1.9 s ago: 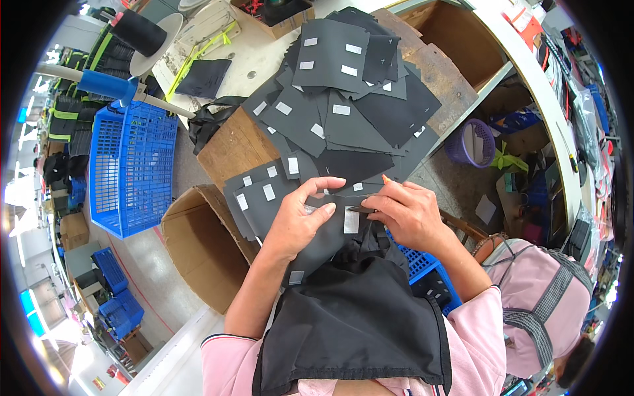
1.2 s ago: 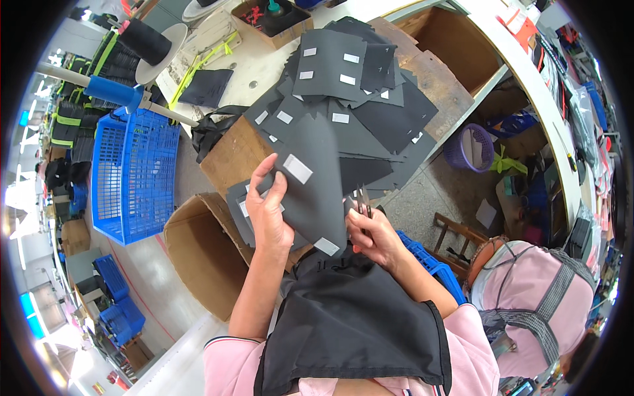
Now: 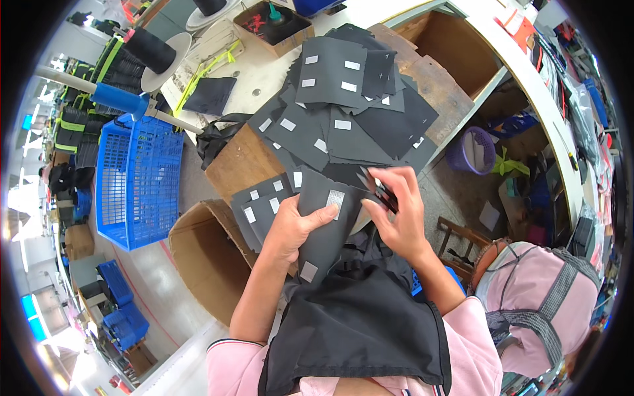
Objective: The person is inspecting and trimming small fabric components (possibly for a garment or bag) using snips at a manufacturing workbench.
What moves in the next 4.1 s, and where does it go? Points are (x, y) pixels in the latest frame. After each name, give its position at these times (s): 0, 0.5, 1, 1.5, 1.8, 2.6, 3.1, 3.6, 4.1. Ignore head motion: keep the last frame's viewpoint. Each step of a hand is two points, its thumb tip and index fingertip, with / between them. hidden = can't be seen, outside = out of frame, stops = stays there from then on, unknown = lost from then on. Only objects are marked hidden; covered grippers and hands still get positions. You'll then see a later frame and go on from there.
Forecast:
black thread snips with orange cord: (380, 192) (371, 211) (365, 183) (346, 217) (362, 195) (347, 99) (399, 188) (405, 204) (360, 212)
dark gray fabric panel with white patches: (324, 222) (324, 225) (322, 231) (321, 231) (310, 230) (261, 225) stops
dark gray fabric panel with white patches: (331, 72) (331, 72) (331, 72) (331, 72) (331, 72) (328, 64) (319, 191) (321, 219) (304, 213)
left hand: (337, 208)/(335, 200) (339, 215)/(334, 204) (307, 199)/(309, 195) (314, 203)/(312, 197) (298, 204)/(292, 201) (254, 216)/(225, 195) (277, 138)/(290, 137) (321, 201)/(316, 188) (313, 214)/(310, 182)
right hand: (369, 200)/(376, 171) (364, 217)/(368, 202) (350, 194)/(350, 194) (348, 222)/(347, 208) (355, 199)/(358, 185) (350, 102)/(349, 94) (382, 181)/(372, 174) (401, 206)/(389, 193) (355, 224)/(355, 195)

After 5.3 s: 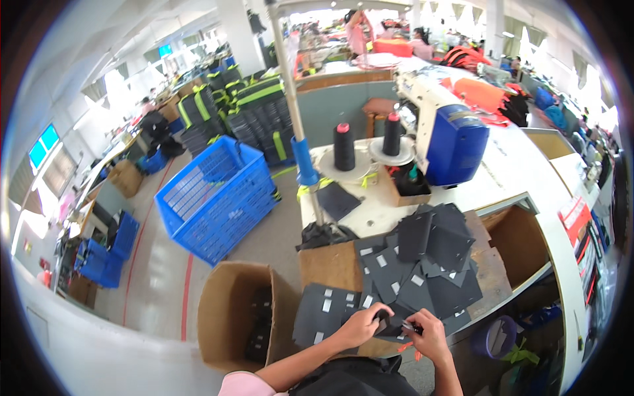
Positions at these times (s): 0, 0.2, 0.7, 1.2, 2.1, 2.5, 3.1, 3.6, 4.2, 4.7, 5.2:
black thread snips with orange cord: (412, 327) (418, 329) (413, 336) (414, 342) (406, 341) (418, 338) (403, 325) (404, 301) (393, 331) (391, 327) (410, 332)
dark gray fabric panel with white patches: (390, 325) (401, 331) (408, 326) (408, 332) (408, 336) (412, 334) (361, 301) (361, 314) (377, 319) (377, 323) (384, 330)
left hand: (382, 322)/(391, 313) (399, 332)/(396, 323) (394, 321)/(394, 320) (389, 326)/(389, 326) (387, 333)/(389, 332) (391, 332)/(391, 332) (356, 296)/(375, 299) (339, 306)/(333, 280) (375, 313)/(378, 316) (373, 316)/(376, 320) (370, 309)/(372, 318)
right hand: (406, 331)/(408, 321) (408, 333)/(415, 328) (408, 341)/(417, 327) (411, 344)/(416, 334) (405, 348)/(411, 335) (414, 343)/(419, 333) (410, 309)/(396, 313) (392, 305)/(394, 300) (390, 335)/(397, 321) (393, 333)/(396, 322) (394, 337)/(399, 337)

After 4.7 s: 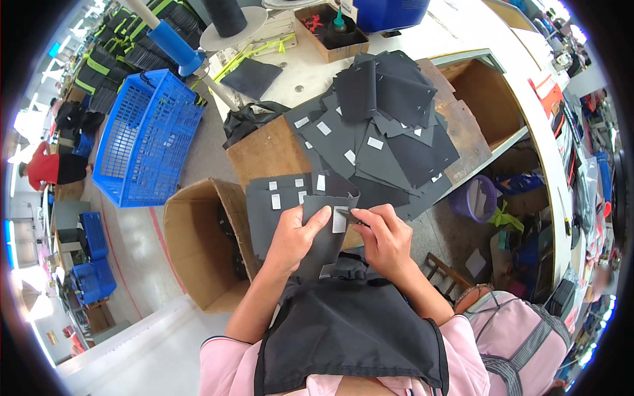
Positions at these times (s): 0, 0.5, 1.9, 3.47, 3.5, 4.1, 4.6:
black thread snips with orange cord: (356, 219) (383, 220) (392, 202) (392, 221) (386, 221) (380, 238) (388, 241)
dark gray fabric panel with white patches: (325, 234) (338, 244) (295, 210) (321, 207) stops
dark gray fabric panel with white patches: (422, 156) (422, 156) (422, 156) (359, 228) (355, 228) (340, 246) (340, 247)
left hand: (327, 210)/(333, 212) (318, 201)/(328, 211) (273, 210)/(250, 192) (364, 238)/(365, 217) (367, 237)/(366, 218) (359, 225)/(360, 210) (359, 228)/(361, 209)
right hand: (360, 225)/(359, 211) (364, 231)/(371, 229) (384, 206)/(394, 193) (381, 231)/(385, 219) (375, 233)/(379, 220) (380, 246)/(387, 228) (385, 249)/(392, 234)

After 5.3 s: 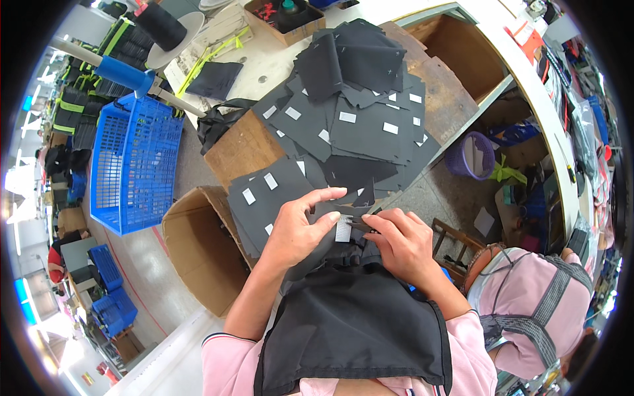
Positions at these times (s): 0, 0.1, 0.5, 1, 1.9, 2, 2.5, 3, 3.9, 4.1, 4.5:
black thread snips with orange cord: (363, 226) (365, 220) (382, 215) (371, 196) (382, 204) (376, 190) (356, 191) (358, 212) (372, 201) (363, 190) (357, 211)
dark gray fabric panel with white patches: (325, 236) (326, 235) (327, 234) (342, 236) (308, 187) (306, 190) (321, 198) (322, 230) (335, 232) (333, 231) (329, 233)
left hand: (338, 216)/(342, 195) (337, 217)/(341, 196) (331, 220)/(339, 202) (342, 214)/(343, 214) (272, 176)/(280, 170) (270, 183)/(278, 174) (334, 206)/(308, 164) (326, 205)/(333, 201) (321, 202)/(334, 200) (335, 212)/(335, 203) (336, 214)/(337, 208)
right hand: (372, 234)/(370, 218) (371, 232)/(371, 216) (378, 222)/(376, 200) (359, 206)/(364, 191) (368, 213)/(358, 191) (357, 199)/(350, 187) (346, 204)/(345, 188) (358, 220)/(361, 200) (360, 210)/(367, 206) (349, 205)/(353, 191) (364, 218)/(365, 201)

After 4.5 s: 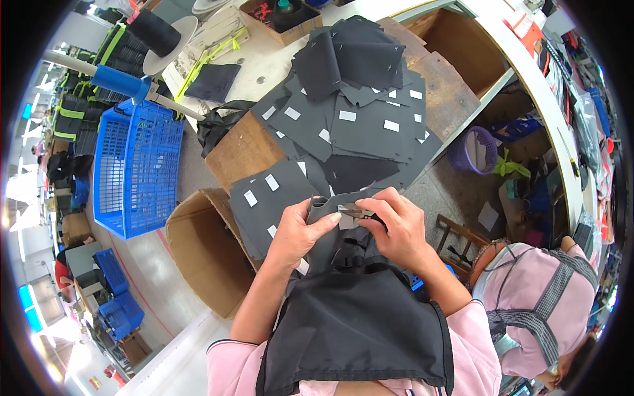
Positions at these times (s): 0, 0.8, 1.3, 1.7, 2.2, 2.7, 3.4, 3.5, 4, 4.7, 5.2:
black thread snips with orange cord: (358, 212) (358, 211) (364, 199) (358, 206) (350, 224) (378, 187) (363, 139) (357, 170) (370, 184) (369, 200) (374, 210)
dark gray fabric panel with white patches: (329, 235) (324, 233) (313, 227) (308, 235) (295, 221) (275, 207) (264, 206) stops
dark gray fabric panel with white patches: (371, 127) (371, 127) (371, 127) (371, 127) (371, 127) (371, 127) (365, 120) (349, 133) (345, 204) (326, 221) (324, 221)
left hand: (337, 215)/(337, 208) (338, 218)/(336, 210) (330, 216)/(329, 204) (331, 220)/(329, 204) (295, 191)/(298, 184) (261, 199)/(249, 192) (314, 169)/(313, 157) (318, 163)/(323, 149) (336, 180)/(338, 178) (332, 203)/(339, 204) (334, 207)/(338, 204)
right hand: (365, 219)/(366, 202) (362, 220)/(362, 206) (359, 210)/(361, 198) (349, 209)/(352, 196) (345, 229)/(347, 218) (363, 191)/(364, 186) (363, 142)/(362, 136) (354, 172)/(355, 165) (360, 187)/(361, 169) (373, 209)/(370, 194) (376, 215)/(373, 200)

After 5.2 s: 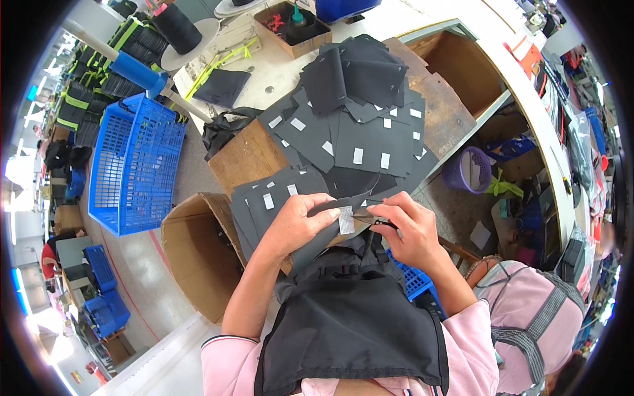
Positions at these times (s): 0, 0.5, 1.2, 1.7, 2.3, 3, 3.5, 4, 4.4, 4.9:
black thread snips with orange cord: (374, 218) (387, 205) (369, 204) (361, 225) (363, 230) (364, 227) (384, 212) (378, 181) (362, 191) (363, 214)
dark gray fabric panel with white patches: (326, 227) (327, 235) (337, 232) (331, 232) (330, 232) (330, 233) (323, 208) (325, 193) (321, 228) (317, 229)
left hand: (336, 213)/(340, 211) (343, 231)/(340, 224) (343, 215)/(343, 210) (342, 217)/(343, 197) (340, 216)/(340, 193) (340, 218)/(339, 194) (309, 184)/(312, 169) (242, 199)/(230, 182) (329, 209)/(327, 201) (330, 219)/(326, 209)
right hand: (375, 223)/(374, 208) (381, 213)/(381, 188) (358, 213)/(364, 198) (367, 233)/(368, 218) (366, 238)/(369, 223) (366, 236)/(368, 222) (374, 211)/(371, 194) (357, 185)/(359, 185) (353, 198)/(360, 173) (359, 216)/(362, 200)

